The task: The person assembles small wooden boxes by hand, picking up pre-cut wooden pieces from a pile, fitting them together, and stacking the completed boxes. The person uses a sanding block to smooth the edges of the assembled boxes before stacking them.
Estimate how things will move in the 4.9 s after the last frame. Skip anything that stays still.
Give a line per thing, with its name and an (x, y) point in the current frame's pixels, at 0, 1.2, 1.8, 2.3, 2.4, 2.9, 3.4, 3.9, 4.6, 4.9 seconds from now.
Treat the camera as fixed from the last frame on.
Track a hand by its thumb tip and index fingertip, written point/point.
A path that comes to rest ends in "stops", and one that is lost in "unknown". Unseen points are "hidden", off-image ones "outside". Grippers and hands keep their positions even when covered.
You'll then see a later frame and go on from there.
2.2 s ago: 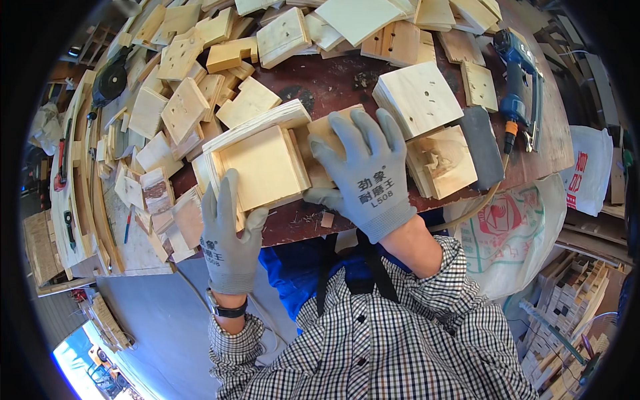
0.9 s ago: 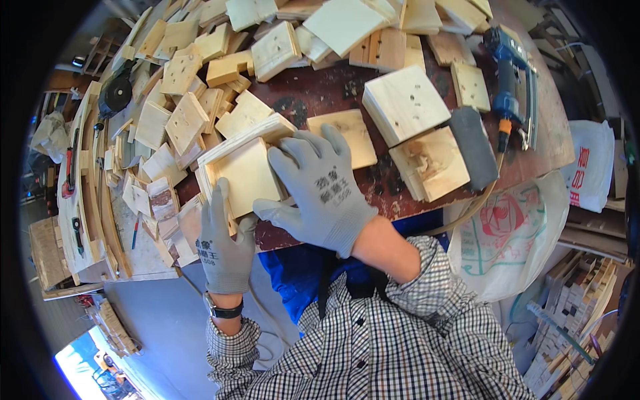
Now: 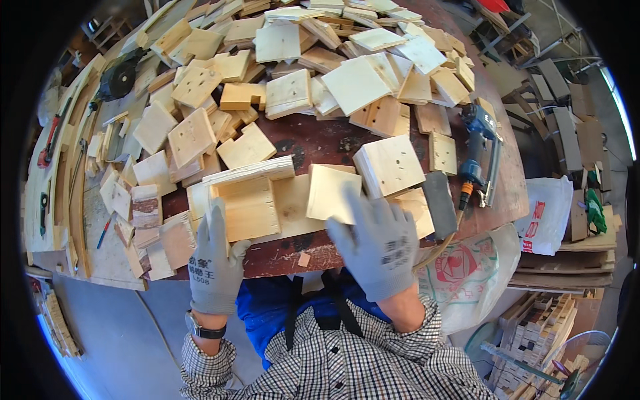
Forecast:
orange-toned wood square with nail holes: (377, 115) (393, 107) (259, 206) (248, 205) (248, 204) (245, 205) (245, 204) (242, 205) (240, 201) (231, 199)
right hand: (335, 227)/(342, 194) (388, 121)/(390, 112) (270, 199)/(284, 196) (272, 236)/(284, 184) (271, 236)/(283, 184) (266, 236)/(278, 189) (269, 233)/(281, 186) (264, 237)/(278, 191) (252, 247)/(263, 187) (264, 244)/(276, 182)

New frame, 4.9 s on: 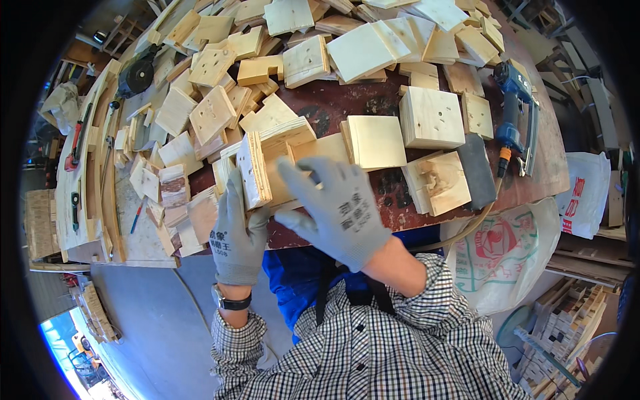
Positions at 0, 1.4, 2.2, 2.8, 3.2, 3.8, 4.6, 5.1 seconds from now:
plain pale square plywood piece: (377, 142) (344, 152) (377, 133) stops
orange-toned wood square with nail holes: (253, 170) (205, 216) (231, 226) (225, 229) (234, 240) (240, 211) (212, 198) (201, 205)
whitish rough-edged wood square: (289, 16) (289, 16) (289, 16) (287, 14) outside (266, 175) stops
large smooth cream plywood square: (360, 51) (360, 51) (370, 47) (402, 50) stops
left hand: (262, 204)/(234, 168) (212, 254)/(194, 248) (222, 269)/(221, 242) (213, 272)/(220, 249) (235, 291)/(223, 268) (251, 253)/(231, 238) (219, 238)/(191, 226) (193, 240)/(188, 216)
right hand: (289, 213)/(295, 149) (346, 182)/(346, 116) (399, 68)/(377, 25) (281, 40)/(307, 8) (282, 31)/outside (315, 194)/(274, 160) (316, 209)/(302, 163) (304, 216)/(300, 168)

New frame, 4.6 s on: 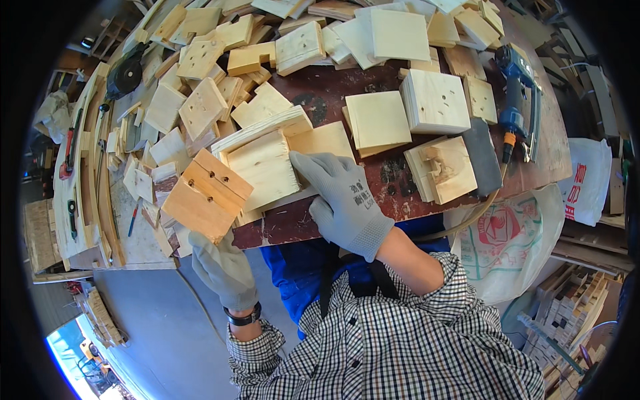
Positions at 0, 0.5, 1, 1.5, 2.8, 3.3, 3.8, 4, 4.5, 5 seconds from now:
orange-toned wood square with nail holes: (207, 196) (196, 204) (180, 200) (208, 190) (215, 205) (215, 206) (220, 204) (222, 206) (199, 213) (192, 209)
pale wood square with a brown corner: hidden hidden hidden hidden (267, 167) (267, 163) (273, 169) (269, 172) (264, 168) (249, 172)
left hand: (216, 237)/(187, 227) (189, 241)/(183, 217) (186, 254)/(171, 228) (192, 234)/(206, 214) (210, 250)/(213, 229) (206, 253)/(213, 226) (231, 249)/(215, 230) (222, 247)/(215, 227) (205, 256)/(188, 246) (198, 244)/(191, 232)
right hand: (316, 202)/(298, 154) (303, 209)/(296, 159) (284, 213)/(302, 150) (275, 210)/(296, 142) (269, 150)/(272, 127) (282, 200)/(297, 124) (296, 204)/(296, 151) (294, 203)/(289, 155) (281, 211)/(302, 140) (277, 207)/(287, 156)

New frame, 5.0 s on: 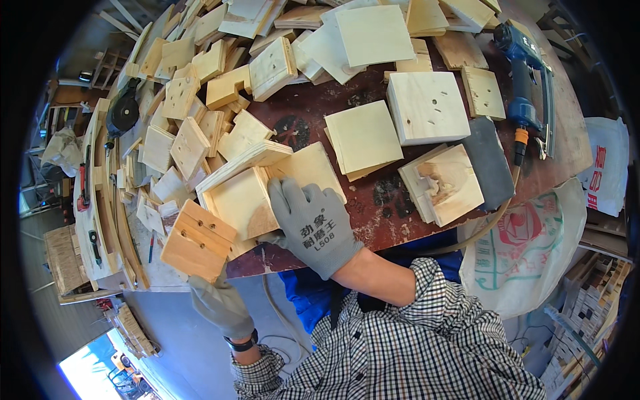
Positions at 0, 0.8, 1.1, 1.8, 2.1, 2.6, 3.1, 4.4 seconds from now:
orange-toned wood square with nail holes: (198, 242) (241, 208) (245, 201) (239, 202) (244, 201) stops
thick whitish layered wooden block: (428, 107) (428, 107) (428, 107) (428, 107) (427, 102) (322, 207) (348, 263) (310, 211)
left hand: (207, 273)/(199, 262) (261, 242)/(231, 213) (255, 238)/(234, 212) (270, 229)/(241, 185) (272, 224)/(241, 175) (272, 226)/(242, 174) (272, 226)/(241, 178) (275, 233)/(269, 184)
right hand: (276, 234)/(278, 184) (274, 230)/(283, 176) (276, 230)/(285, 176) (318, 224)/(318, 153) (425, 140)/(417, 59) (339, 237)/(308, 158) (367, 289)/(334, 223) (313, 239)/(290, 174)

